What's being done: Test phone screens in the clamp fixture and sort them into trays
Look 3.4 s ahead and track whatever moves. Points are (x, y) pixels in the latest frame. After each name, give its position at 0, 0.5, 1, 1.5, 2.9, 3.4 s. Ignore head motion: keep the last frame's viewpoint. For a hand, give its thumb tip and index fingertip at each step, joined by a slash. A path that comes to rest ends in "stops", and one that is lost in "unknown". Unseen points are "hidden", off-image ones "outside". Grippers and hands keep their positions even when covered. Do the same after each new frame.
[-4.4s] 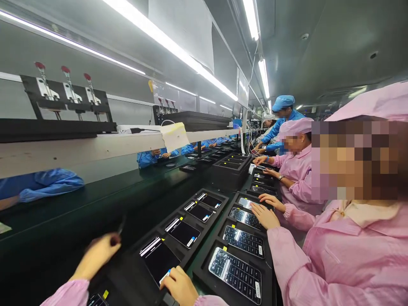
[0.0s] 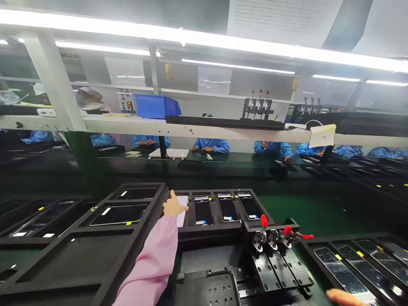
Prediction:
phone with yellow and blue stickers: (180, 211) (193, 215) (208, 290) (208, 296) (233, 293) (236, 291)
red-handled toggle clamp: (264, 222) (264, 222) (264, 222) (264, 222) (265, 221) (276, 255)
left hand: (186, 202)/(174, 191) (198, 222)/(161, 204) (175, 281)/(181, 269) (190, 272)/(194, 277) (219, 290)/(218, 303) (221, 287)/(219, 301)

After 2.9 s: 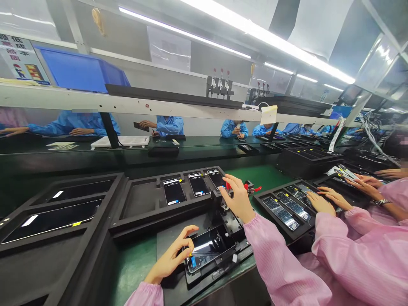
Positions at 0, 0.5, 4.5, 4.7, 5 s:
red-handled toggle clamp: (228, 185) (236, 207) (228, 210) stops
left hand: (193, 247)/(194, 258) (195, 244)/(194, 255) (205, 177)/(206, 159) (182, 249)/(181, 227) (188, 263)/(192, 250)
right hand: (224, 188)/(223, 180) (238, 209)/(235, 197) unknown

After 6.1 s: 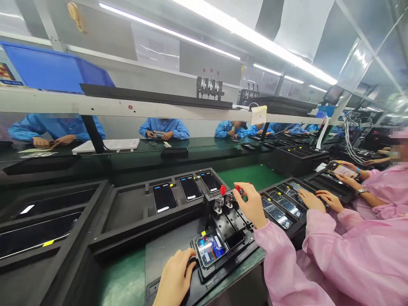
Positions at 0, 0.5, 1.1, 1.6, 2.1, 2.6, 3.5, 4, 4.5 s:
phone with yellow and blue stickers: (214, 247) (213, 247) (213, 246) (213, 246) (213, 246) (213, 246) (213, 246) (223, 240) (223, 239)
black sliding fixture plate: (220, 261) (219, 259) (217, 259) (217, 259) (217, 259) (217, 259) (218, 259) (229, 252) (229, 251)
red-handled toggle clamp: (238, 190) (232, 207) (233, 209) (232, 208) (232, 208) (232, 209) (240, 194) stops
red-handled toggle clamp: (248, 187) (248, 187) (248, 187) (248, 187) (248, 187) (248, 187) (248, 187) (248, 187) (242, 203)
left hand: (192, 261)/(196, 257) (191, 263)/(205, 241) (192, 262)/(198, 240) (193, 262)/(198, 241) (193, 262)/(197, 241) (194, 261)/(198, 241) (194, 260)/(197, 243) (207, 251)/(213, 236) (208, 251)/(215, 233)
right hand: (237, 190)/(235, 185) (237, 219)/(234, 210) (235, 210)/(235, 211) (235, 210)/(235, 211) (235, 211)/(234, 211) (235, 211)/(234, 212) (238, 208)/(240, 216) (249, 188)/(246, 185) (249, 211)/(244, 204)

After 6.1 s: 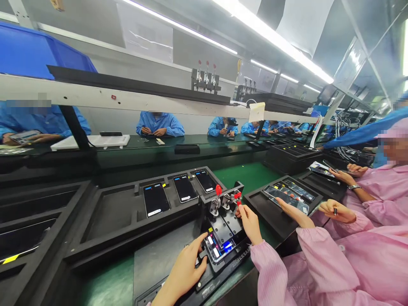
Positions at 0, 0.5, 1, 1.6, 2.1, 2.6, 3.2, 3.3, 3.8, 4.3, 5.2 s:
phone with yellow and blue stickers: (220, 245) (220, 245) (220, 245) (202, 259) (154, 291) (158, 293) (153, 277) (140, 253) (106, 220) (113, 213) (113, 213)
phone with yellow and blue stickers: (156, 199) (156, 199) (156, 199) (156, 199) (156, 199) (156, 199) (156, 199) (156, 199) (156, 199) (155, 197) (157, 296)
black sliding fixture plate: (226, 258) (226, 258) (226, 258) (206, 274) outside stops
red-handled toggle clamp: (239, 204) (239, 203) (240, 204) (248, 192) stops
left hand: (203, 259)/(207, 235) (203, 259)/(207, 235) (203, 258)/(207, 236) (177, 275)/(182, 252) unknown
right hand: (241, 206)/(237, 213) (241, 206)/(237, 210) (241, 206)/(237, 209) (257, 240)/(246, 237) (182, 278)/(183, 277) (193, 265)/(171, 249) outside/(137, 248) (124, 272)/(136, 215) (95, 205)/(128, 180) (139, 199)/(162, 182) (176, 305)/(152, 253)

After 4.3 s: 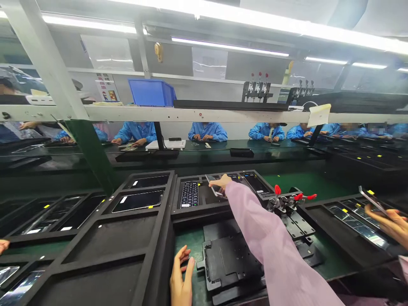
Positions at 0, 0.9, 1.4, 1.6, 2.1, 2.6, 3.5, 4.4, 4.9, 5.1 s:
phone with yellow and blue stickers: (217, 187) (228, 259) (257, 249) (263, 248) (262, 244) stops
red-handled toggle clamp: (277, 190) (277, 190) (277, 188) (276, 189) (273, 214) stops
left hand: (191, 259)/(187, 249) (217, 236)/(219, 241) (244, 239)/(244, 248) (249, 238)/(248, 247) (250, 241)/(247, 223) (242, 237)/(242, 221) (240, 233)/(241, 224) stops
right hand: (209, 186)/(221, 176) (243, 272)/(222, 226) (275, 190)/(274, 179) (276, 187)/(273, 181) (280, 234)/(278, 214) (306, 257)/(301, 251) (295, 259)/(291, 262) (295, 257)/(291, 263) (295, 255)/(292, 261) (291, 234)/(291, 239)

